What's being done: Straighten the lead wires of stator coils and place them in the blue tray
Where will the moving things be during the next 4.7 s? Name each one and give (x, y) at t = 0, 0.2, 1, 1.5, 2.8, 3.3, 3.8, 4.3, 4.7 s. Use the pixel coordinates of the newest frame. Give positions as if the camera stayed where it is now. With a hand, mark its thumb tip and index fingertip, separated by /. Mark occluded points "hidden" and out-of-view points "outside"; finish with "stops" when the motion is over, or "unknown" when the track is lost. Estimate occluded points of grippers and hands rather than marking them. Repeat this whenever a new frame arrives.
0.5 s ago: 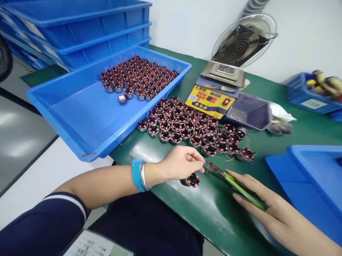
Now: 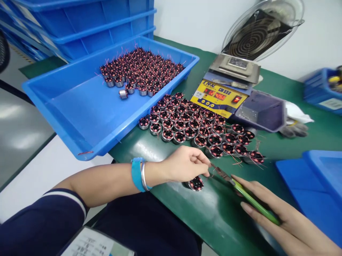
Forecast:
green-handled cutting pliers: (243, 192) (245, 192) (244, 192) (253, 192) stops
copper-wound stator coil: (215, 152) (215, 152) (215, 152) (215, 152) (215, 152) (219, 153) (193, 179) (194, 183) (195, 189)
left hand: (209, 169)/(209, 167) (208, 169)/(209, 167) (209, 171)/(209, 167) (200, 165)/(203, 159) (206, 153)/(210, 147) (222, 157)/(223, 159) (184, 197)/(195, 156) (192, 148)/(176, 157) (202, 175)/(192, 172)
right hand: (238, 202)/(226, 178) (240, 204)/(228, 180) (238, 196)/(227, 184) (238, 206)/(248, 181) outside (260, 210)/(255, 210) (192, 189)/(193, 165) (186, 179)/(196, 185) (198, 177)/(197, 160)

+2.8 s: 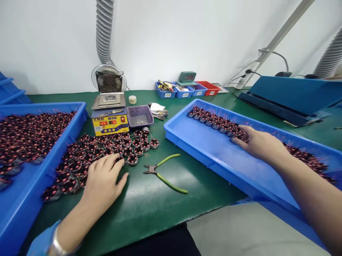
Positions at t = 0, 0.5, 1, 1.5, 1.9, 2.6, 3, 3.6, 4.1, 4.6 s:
copper-wound stator coil: (133, 160) (135, 159) (129, 195) (128, 198) (123, 206) (126, 205) (126, 206) (125, 205) (124, 209) (126, 206)
left hand: (122, 169)/(123, 162) (134, 162)/(137, 161) (121, 221)/(113, 180) (101, 179)/(96, 196) (124, 189)/(119, 193) (129, 190)/(127, 188) (128, 188)/(126, 187) (128, 189)/(126, 187) (129, 193)/(126, 188) (132, 185)/(127, 187)
right hand: (227, 133)/(233, 132) (170, 172)/(172, 173) (134, 203)/(123, 184) (119, 203)/(131, 198) (112, 198)/(120, 180) (130, 184)/(124, 181) (127, 185)/(125, 180) (126, 187)/(124, 182) (127, 187)/(125, 193) (124, 182)/(129, 186)

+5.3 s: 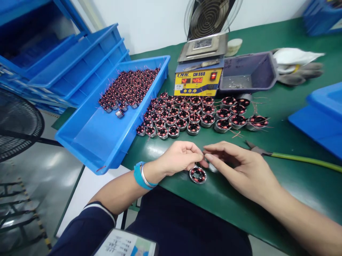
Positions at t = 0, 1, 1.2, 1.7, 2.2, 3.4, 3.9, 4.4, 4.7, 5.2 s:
copper-wound stator coil: (198, 174) (197, 173) (197, 174) (197, 173) (196, 179) (194, 181) (194, 181) (199, 171) (201, 173) (198, 175)
left hand: (205, 158)/(201, 157) (209, 159)/(201, 160) (209, 159)/(201, 159) (207, 159)/(201, 159) (214, 170)/(204, 165) (208, 170)/(204, 168) (210, 172)/(203, 168) (214, 151)/(199, 152) (190, 135)/(181, 139) (199, 141)/(184, 141)
right hand: (204, 152)/(199, 152) (205, 152)/(206, 159) (209, 154)/(205, 159) (212, 157)/(204, 161) (204, 156)/(214, 175) (205, 159)/(217, 178) (208, 165)/(210, 177) (197, 173)/(201, 166) (196, 174)/(199, 171) (194, 176)/(194, 173)

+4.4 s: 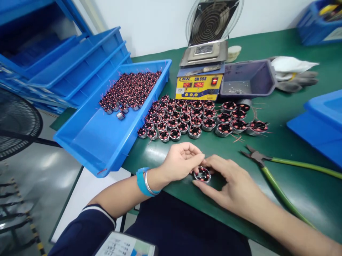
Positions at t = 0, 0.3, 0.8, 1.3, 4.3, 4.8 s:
copper-wound stator coil: (194, 132) (194, 132) (194, 132) (194, 132) (194, 132) (196, 148)
left hand: (216, 156)/(200, 156) (193, 140)/(183, 142) (203, 145)/(186, 145) (197, 157)/(185, 156) (181, 183)/(186, 175) (202, 143)/(203, 132)
right hand: (199, 177)/(203, 170) (198, 178)/(201, 176) (196, 181)/(195, 177) (195, 181)/(196, 174) unknown

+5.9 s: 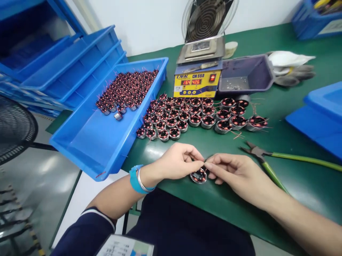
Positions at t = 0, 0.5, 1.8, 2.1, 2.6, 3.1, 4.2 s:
copper-wound stator coil: (199, 175) (201, 173) (201, 177) (204, 180) (204, 179) (206, 178) (207, 178)
left hand: (209, 165)/(203, 162) (219, 163)/(203, 159) (207, 165)/(202, 159) (212, 172)/(207, 167) (220, 176)/(206, 166) (224, 171)/(207, 160) (216, 161)/(208, 162)
right hand: (201, 165)/(205, 172) (213, 161)/(207, 153) (211, 162)/(209, 163) (210, 157)/(207, 161) (209, 158)/(206, 163) (220, 162)/(213, 161) (217, 160)/(210, 160)

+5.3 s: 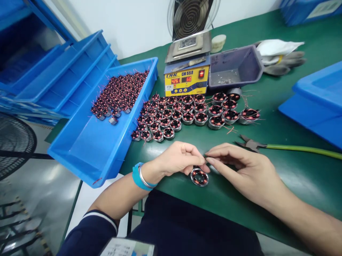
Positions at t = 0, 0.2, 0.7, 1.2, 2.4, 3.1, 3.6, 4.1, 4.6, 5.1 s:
copper-wound stator coil: (199, 177) (199, 176) (198, 174) (198, 174) (194, 181) (194, 181) (194, 181) stops
left hand: (213, 163)/(202, 163) (220, 163)/(203, 163) (216, 162)/(203, 161) (211, 159)/(203, 159) (212, 175)/(203, 168) (208, 170)/(203, 169) (207, 171)/(204, 169) (207, 171)/(203, 169) (207, 174)/(206, 172) (206, 175)/(204, 173)
right hand: (206, 157)/(205, 159) (206, 157)/(206, 162) (210, 153)/(211, 159) (215, 158)/(204, 161) (202, 167)/(210, 172) (205, 159)/(216, 180) (219, 170)/(207, 169) (218, 168)/(210, 167) (205, 161)/(215, 182) (218, 165)/(219, 170)

